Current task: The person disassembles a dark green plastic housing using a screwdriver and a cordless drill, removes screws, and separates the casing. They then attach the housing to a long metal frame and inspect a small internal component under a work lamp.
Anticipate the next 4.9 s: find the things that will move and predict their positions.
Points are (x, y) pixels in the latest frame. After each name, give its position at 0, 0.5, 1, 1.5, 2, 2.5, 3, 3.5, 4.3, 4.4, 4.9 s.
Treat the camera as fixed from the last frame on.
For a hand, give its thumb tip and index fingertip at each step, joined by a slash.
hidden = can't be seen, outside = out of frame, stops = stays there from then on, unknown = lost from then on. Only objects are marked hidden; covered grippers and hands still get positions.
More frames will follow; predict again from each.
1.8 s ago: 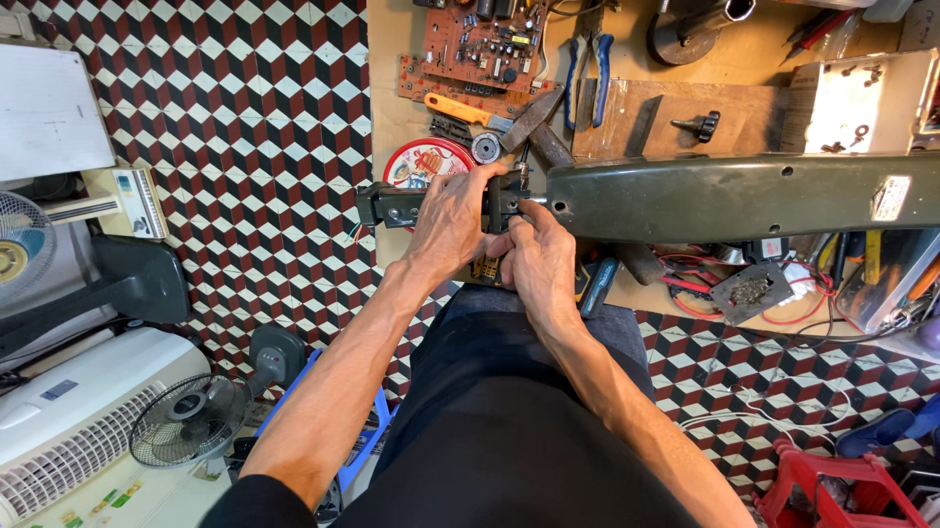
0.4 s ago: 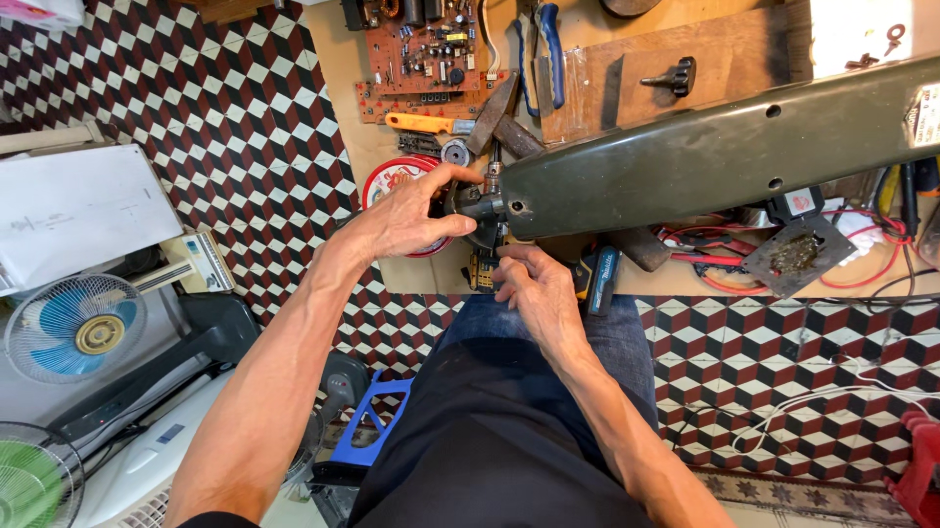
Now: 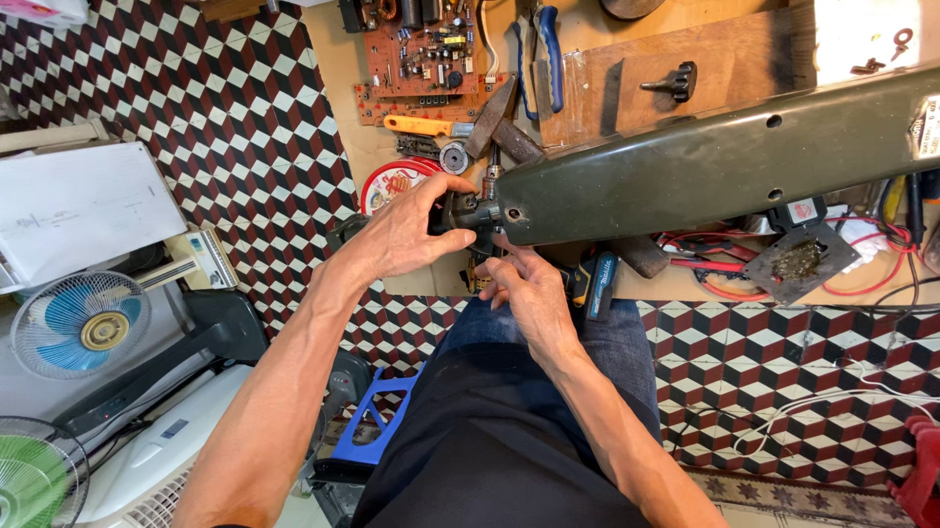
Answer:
black star knob with threaded bolt: (679, 82) (679, 82) (679, 82) (679, 82) outside outside outside hidden outside outside hidden
left hand: (474, 241)/(473, 191) (476, 262)/(469, 209) (485, 232)/(465, 166) (479, 144)/(439, 74) (557, 17)/outside outside outside outside outside outside outside
right hand: (493, 263)/(492, 235) (488, 271)/(485, 243) (673, 86)/(680, 66) (693, 45)/(705, 36) outside outside outside outside outside outside outside

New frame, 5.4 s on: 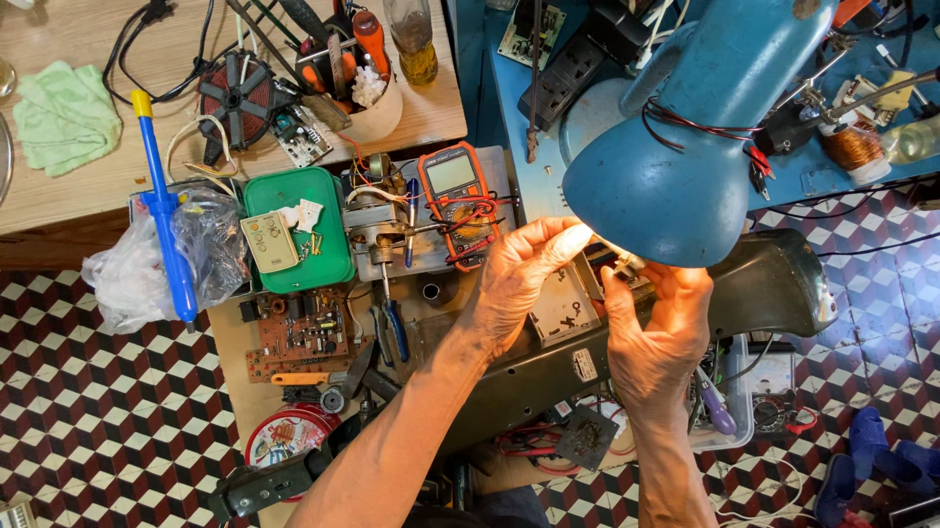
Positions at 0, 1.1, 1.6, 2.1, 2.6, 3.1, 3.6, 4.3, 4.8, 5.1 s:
black star knob with threaded bolt: (626, 267) (641, 259) (616, 265) (612, 261) (614, 263) (611, 263) (612, 271) (523, 436) (398, 523) (378, 526)
left hand: (574, 240)/(587, 231) (588, 243)/(602, 235) (592, 242)/(606, 231) (587, 241)/(608, 233) (591, 245)/(610, 233) (590, 238)/(595, 235) (585, 247)/(602, 245) (320, 400)/(326, 383) (386, 525)/(361, 460) (374, 522)/(349, 473)
right hand: (609, 275)/(656, 246) (625, 271)/(678, 260) (590, 282)/(641, 256) (607, 279)/(621, 258) (629, 282)/(606, 266) (623, 279)/(610, 264) (655, 276)/(597, 269) (525, 457)/(535, 414) outside/(403, 503) outside/(383, 509)

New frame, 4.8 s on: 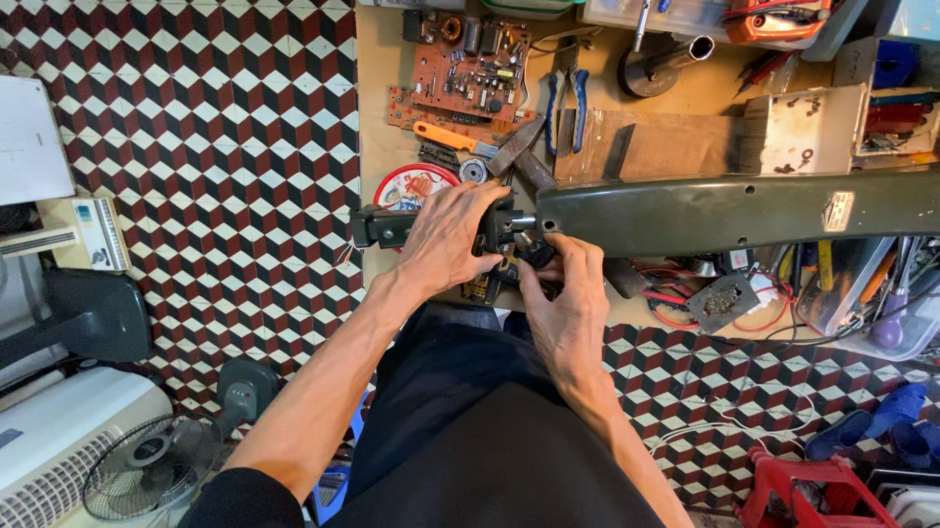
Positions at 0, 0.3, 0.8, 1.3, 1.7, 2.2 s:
black star knob with threaded bolt: (535, 251) (510, 248) (494, 249) stops
left hand: (497, 264)/(500, 188) (487, 257)/(490, 192) (462, 220)/(480, 172) (497, 164)/(488, 180) (500, 162)/(490, 176) (508, 160)/(491, 180)
right hand: (524, 265)/(550, 232) (496, 258)/(523, 233) (479, 258)/(511, 247) (468, 259)/(502, 253) (471, 259)/(506, 253) (480, 248)/(495, 259)

